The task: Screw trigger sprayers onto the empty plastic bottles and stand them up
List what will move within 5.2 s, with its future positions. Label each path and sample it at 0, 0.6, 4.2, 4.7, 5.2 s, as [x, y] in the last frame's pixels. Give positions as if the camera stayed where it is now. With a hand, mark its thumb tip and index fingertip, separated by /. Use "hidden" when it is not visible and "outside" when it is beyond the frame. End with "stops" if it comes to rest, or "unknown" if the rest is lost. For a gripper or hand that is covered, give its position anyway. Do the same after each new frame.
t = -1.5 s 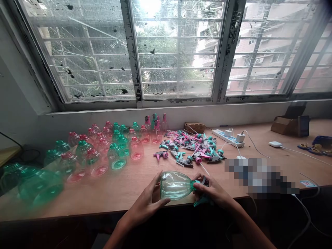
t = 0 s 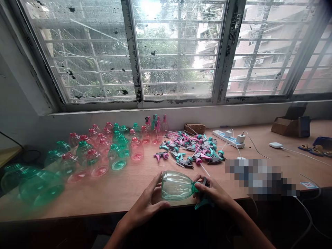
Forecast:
green translucent plastic bottle: [178, 186] [178, 187] [174, 124] stops
teal and grey trigger sprayer: [202, 190] [203, 192] [175, 116] stops
green translucent plastic bottle: [137, 131] [137, 131] hidden [133, 104] [159, 167]
teal and grey trigger sprayer: [185, 165] [185, 165] [185, 165] [185, 167] [201, 165]
right hand: [195, 184]/[195, 185] [195, 184]/[195, 186] [200, 155]/[195, 151] [189, 166]/[182, 159] unknown

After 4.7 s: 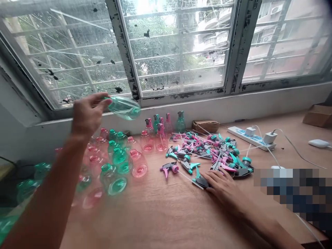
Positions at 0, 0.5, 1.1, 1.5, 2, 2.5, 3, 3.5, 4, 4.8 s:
green translucent plastic bottle: [123, 108] [175, 224] [210, 233] [215, 230] [207, 226] [194, 226] [194, 226] [194, 228] [200, 227] [198, 228]
teal and grey trigger sprayer: [202, 183] [235, 195] outside [309, 235] [246, 214] [237, 215] [239, 224] [246, 225] [253, 221] [252, 226]
left hand: [112, 100]/[108, 98] [182, 214]/[176, 191] [237, 241]/[230, 218] [238, 238]/[226, 204] [212, 237]/[206, 201] [191, 233]/[177, 206] outside/[175, 196] outside/[174, 196] outside/[175, 198] outside/[176, 198]

